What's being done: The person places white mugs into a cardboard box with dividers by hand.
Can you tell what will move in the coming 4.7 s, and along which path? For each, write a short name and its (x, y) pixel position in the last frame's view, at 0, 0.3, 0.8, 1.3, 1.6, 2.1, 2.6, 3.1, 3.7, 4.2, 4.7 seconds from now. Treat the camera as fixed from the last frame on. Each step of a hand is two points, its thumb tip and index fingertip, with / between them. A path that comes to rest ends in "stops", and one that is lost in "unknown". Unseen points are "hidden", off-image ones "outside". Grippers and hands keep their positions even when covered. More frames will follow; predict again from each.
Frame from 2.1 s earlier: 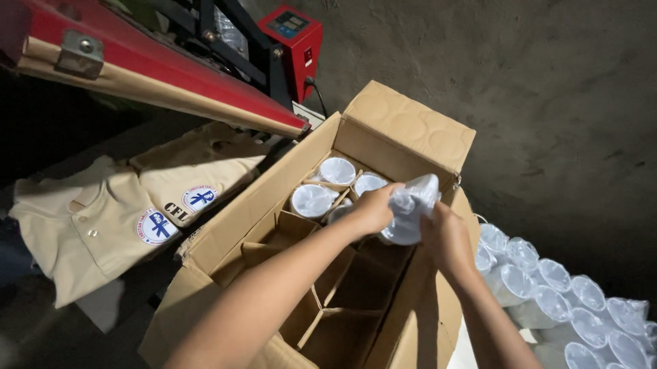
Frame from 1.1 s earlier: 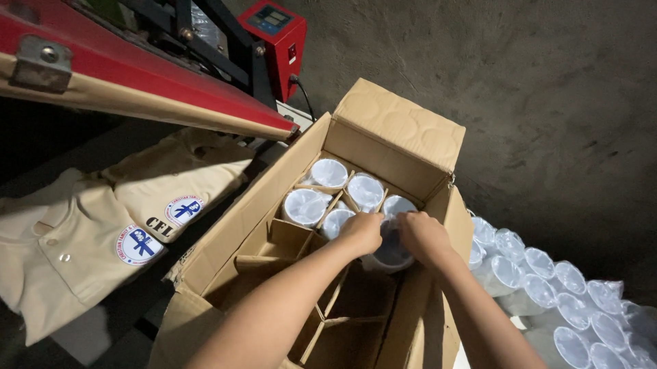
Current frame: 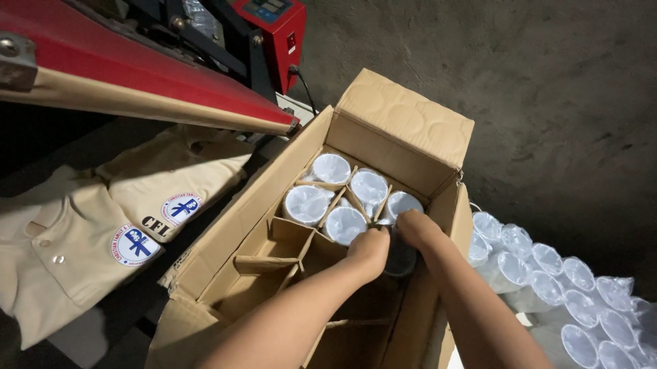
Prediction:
left hand: (382, 232)/(379, 242) (381, 232)/(380, 246) (381, 247)/(385, 242) (393, 260)/(390, 260) (374, 235)/(365, 222) (329, 209)/(326, 211) (316, 203)/(315, 206) (315, 217)/(314, 216) (335, 248)/(333, 224) (331, 247)/(333, 233) (325, 225)/(321, 212)
right hand: (402, 225)/(403, 228) (407, 224)/(406, 227) (393, 241)/(393, 240) (393, 236)/(393, 237) (387, 228)/(386, 222) (357, 222)/(359, 215) (364, 207)/(372, 203) (350, 211)/(352, 214) (389, 239)/(393, 226) (387, 239)/(394, 224) (389, 246)/(394, 229)

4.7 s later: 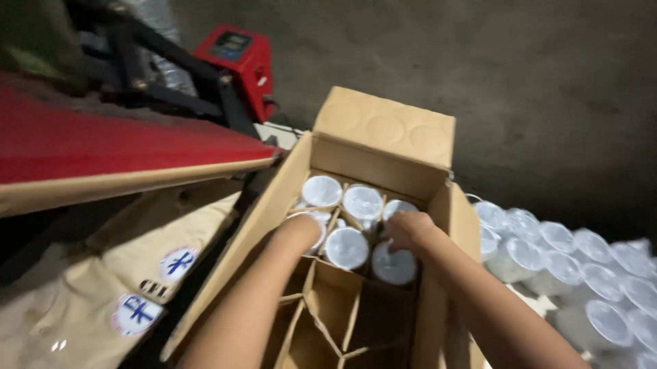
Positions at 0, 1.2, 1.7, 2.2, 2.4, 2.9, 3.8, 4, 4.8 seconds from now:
white mug in plastic wrap: hidden outside outside outside outside outside (572, 247) (483, 231) (328, 269)
left hand: (323, 248)/(317, 234) outside/(596, 353) outside outside outside outside (534, 260)/(511, 210) (456, 244)/(421, 200) (329, 225)/(302, 216)
right hand: (392, 255)/(394, 237) (647, 357)/(653, 344) outside outside outside unknown

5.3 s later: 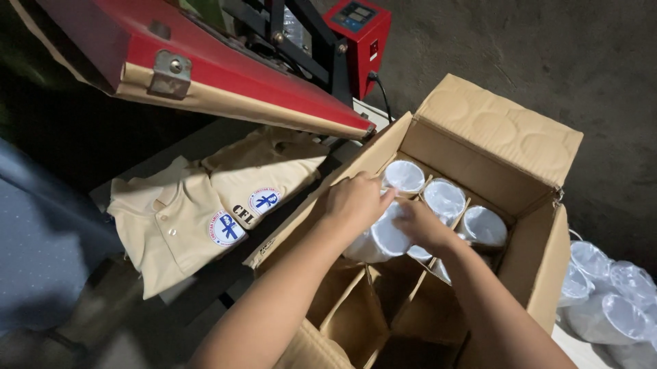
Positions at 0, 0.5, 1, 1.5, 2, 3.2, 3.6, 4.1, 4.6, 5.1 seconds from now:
white mug in plastic wrap: (382, 236) (373, 248) (367, 247) (359, 245) (360, 251) (367, 235) (369, 238) (366, 240) (352, 248) (346, 250)
left hand: (397, 190)/(375, 192) (361, 216)/(361, 215) (349, 224)/(348, 222) (346, 231)/(345, 230) (354, 227)/(355, 225) (352, 227)/(352, 223) (352, 226)/(353, 224) (349, 226)/(351, 226) (356, 223)/(353, 221) (573, 296)/(582, 279)
right hand: (395, 224)/(388, 213) (384, 224)/(369, 210) (382, 230)/(390, 225) (378, 259)/(375, 255) (379, 247)/(374, 239) (349, 261)/(357, 262) (349, 266)/(354, 268) (348, 268)/(352, 273) (360, 273)/(366, 268) (600, 293)/(610, 276)

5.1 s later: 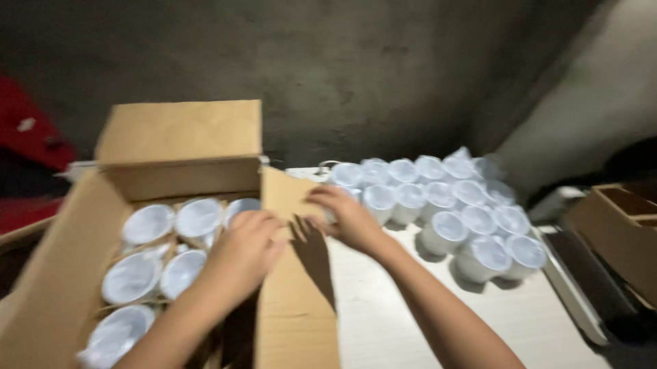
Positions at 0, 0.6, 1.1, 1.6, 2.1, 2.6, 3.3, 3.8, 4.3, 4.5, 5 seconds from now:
white mug in plastic wrap: (483, 258) (489, 249) (487, 249) (478, 274) (470, 239) (369, 235) (131, 328) (112, 361) outside outside (138, 365)
left hand: (283, 243)/(281, 226) (479, 259)/(463, 252) (469, 261)/(471, 258) (465, 274)/(461, 269) (462, 253)/(445, 243) (357, 236)/(350, 208) (167, 289)/(187, 247) (141, 313)/(161, 285) (143, 314)/(179, 286) (154, 311)/(190, 284) (165, 299)/(173, 281)
right hand: (310, 221)/(309, 204) (483, 259)/(490, 248) (480, 275)/(479, 268) (483, 260)/(489, 247) (476, 230)/(476, 213) (389, 208)/(397, 202) (209, 246)/(215, 235) (171, 291)/(197, 294) (158, 322)/(206, 315) (180, 311)/(199, 301) (209, 305)/(221, 311)

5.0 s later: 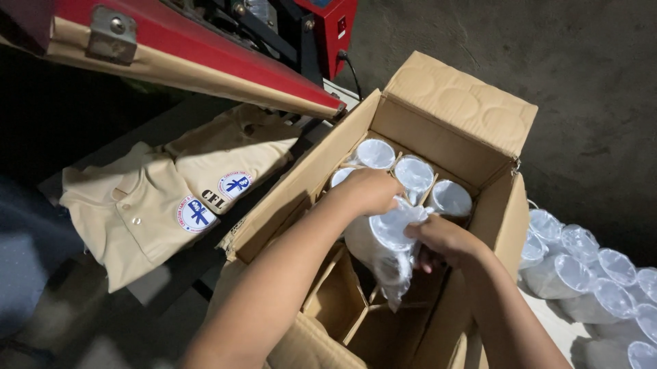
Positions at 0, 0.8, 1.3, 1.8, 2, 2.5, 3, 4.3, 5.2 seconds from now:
white mug in plastic wrap: (385, 237) (387, 256) (373, 251) (374, 254) (373, 254) (369, 252) (365, 253) (371, 253) (371, 253)
left hand: (392, 205)/(399, 197) (390, 217)/(392, 215) (369, 219)/(372, 214) (375, 220)/(375, 220) (375, 218)/(373, 219) (371, 215)/(372, 216) (366, 239)/(368, 227) (355, 226)/(370, 203) (337, 192)/(335, 192)
right hand: (407, 233)/(411, 245) (403, 236)/(406, 224) (393, 237)/(397, 235) (398, 236)/(388, 227) (397, 235)/(390, 231) (385, 248)/(378, 234) (380, 278)/(379, 277) (400, 265)/(400, 265) (423, 249)/(429, 246)

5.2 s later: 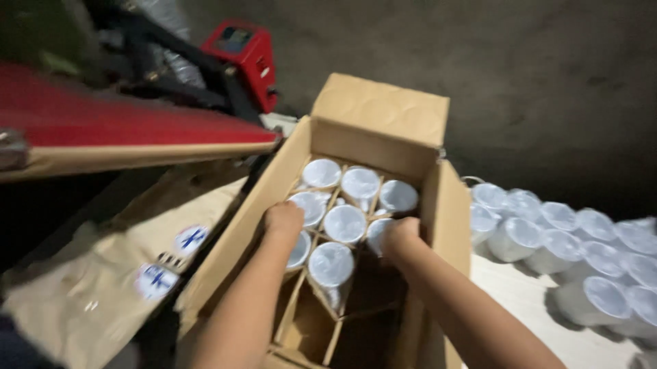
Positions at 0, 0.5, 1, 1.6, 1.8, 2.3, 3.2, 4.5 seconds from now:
white mug in plastic wrap: hidden outside outside outside outside outside (596, 232) (391, 290)
left hand: (294, 216)/(293, 216) (475, 208)/(471, 205) outside/(615, 351) outside/(652, 336) outside/(629, 325) (645, 354)/(622, 331) (523, 224)/(507, 191) (361, 255)/(368, 253)
right hand: (386, 248)/(391, 243) (491, 239)/(496, 228) outside outside outside/(656, 351) outside/(656, 349) (551, 223)/(540, 203) (391, 251)/(401, 246)

